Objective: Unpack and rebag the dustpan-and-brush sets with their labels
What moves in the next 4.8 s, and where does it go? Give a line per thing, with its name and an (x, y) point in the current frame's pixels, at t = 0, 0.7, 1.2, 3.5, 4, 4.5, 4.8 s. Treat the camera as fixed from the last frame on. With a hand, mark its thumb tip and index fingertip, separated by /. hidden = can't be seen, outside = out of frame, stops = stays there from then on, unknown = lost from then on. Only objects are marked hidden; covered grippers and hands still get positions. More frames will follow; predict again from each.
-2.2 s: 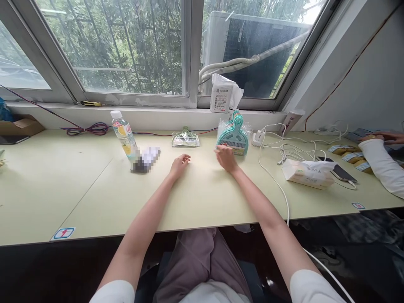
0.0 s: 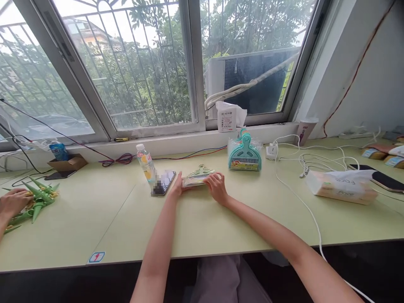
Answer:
green dustpan: (198, 176) (209, 164) (215, 166) (218, 171) (212, 179) (222, 187) (223, 193)
green hand brush with gray bristles: (198, 175) (206, 165) (213, 168) (216, 172) (210, 181) (220, 190) (219, 196)
clear plastic bag: (198, 178) (208, 167) (214, 167) (176, 174) stops
colorful paper label: (196, 182) (211, 176) (223, 179) (227, 181) (268, 168) (310, 192) (310, 192)
left hand: (182, 172)/(190, 177) (201, 179)/(201, 173) (211, 184)/(213, 181) (195, 170)/(194, 165) (200, 174)/(201, 172) (210, 177)/(213, 181) (215, 180)/(216, 185)
right hand: (206, 180)/(204, 183) (216, 183)/(214, 182) (224, 173)/(226, 171) (226, 173)/(229, 171) (274, 166)/(261, 169) (238, 169)/(234, 172) (220, 181)/(221, 185)

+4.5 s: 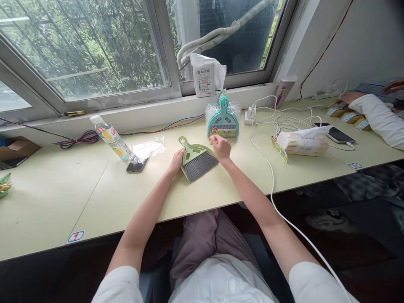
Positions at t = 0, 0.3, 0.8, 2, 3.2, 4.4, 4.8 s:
green hand brush with gray bristles: (196, 160) (195, 166) (220, 148) (218, 156) (206, 160) (195, 153) (196, 154)
colorful paper label: (280, 148) (280, 148) (280, 148) (280, 148) (280, 148) (280, 148) (274, 154)
left hand: (186, 149)/(189, 152) (191, 151)/(193, 156) (181, 148)/(182, 154) (184, 156)/(181, 162) (189, 159)/(191, 160) (191, 156)/(189, 148) (192, 156)/(190, 149)
right hand: (213, 138)/(210, 141) (196, 151)/(198, 155) (218, 132)/(213, 143) (212, 148)/(214, 147) (197, 158)/(198, 158) (264, 140)/(265, 137) (265, 144)/(262, 141)

